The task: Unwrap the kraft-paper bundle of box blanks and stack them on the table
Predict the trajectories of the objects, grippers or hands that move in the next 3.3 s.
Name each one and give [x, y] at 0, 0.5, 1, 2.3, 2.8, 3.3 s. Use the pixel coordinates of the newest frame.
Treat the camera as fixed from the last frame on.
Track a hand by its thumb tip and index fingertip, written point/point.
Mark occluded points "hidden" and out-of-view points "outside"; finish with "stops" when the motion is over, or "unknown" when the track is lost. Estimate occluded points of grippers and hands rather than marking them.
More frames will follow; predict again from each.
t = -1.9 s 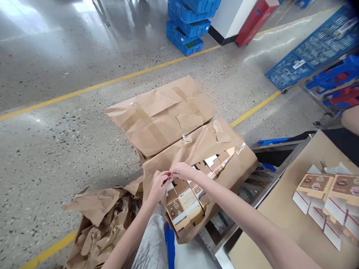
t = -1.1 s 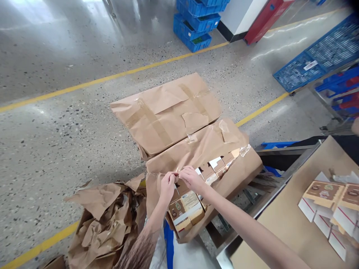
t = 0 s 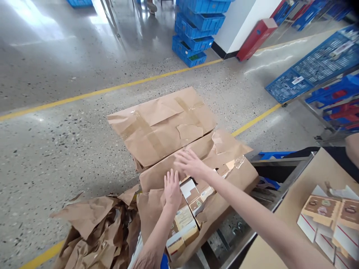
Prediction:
kraft paper wrapping: [199, 183] [201, 184] [200, 182] [198, 179] [201, 178] [201, 175]
left hand: [179, 181]/[177, 172] [176, 176]/[175, 174] [175, 171]/[173, 174] [187, 194]/[184, 192] [211, 153]/[211, 143] [202, 136]/[203, 127]
right hand: [182, 166]/[176, 163] [177, 175]/[176, 171] [174, 172]/[174, 170] [246, 124]/[240, 126] [223, 186]/[218, 185] [199, 203]/[198, 199]

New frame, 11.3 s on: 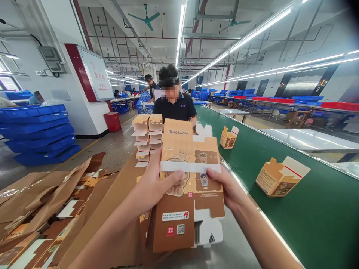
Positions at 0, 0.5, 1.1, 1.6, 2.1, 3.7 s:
bundle of printed box blanks: [188, 183] [236, 194] [220, 214] stops
bundle of printed box blanks: [145, 220] [145, 220] [145, 220] [162, 212] [149, 190] [143, 206]
white paper band: [190, 167] [234, 176] [224, 203] [225, 206] [225, 206] [219, 202]
white paper band: hidden [162, 197] [162, 197] [159, 199] [155, 202] [143, 186]
left hand: [183, 166]/[171, 149] [220, 204]/[227, 189] [186, 206]/[187, 195] [153, 195]/[156, 196] [144, 204]/[132, 171] [207, 207]/[197, 198]
right hand: [204, 169]/[203, 154] [263, 207]/[258, 182] [245, 227]/[243, 211] [168, 191]/[168, 194] [169, 192]/[170, 171] unknown

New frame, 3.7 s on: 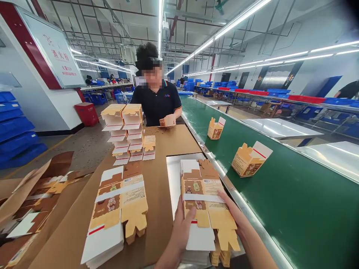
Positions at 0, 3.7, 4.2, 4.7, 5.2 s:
bundle of printed box blanks: [205, 208] [168, 202] stops
white paper band: [203, 198] [191, 199] [191, 199] [191, 199] hidden
white paper band: [119, 191] [125, 185] [129, 189] [126, 188] [148, 175]
left hand: [191, 204]/[182, 194] [125, 189]/[122, 194] unknown

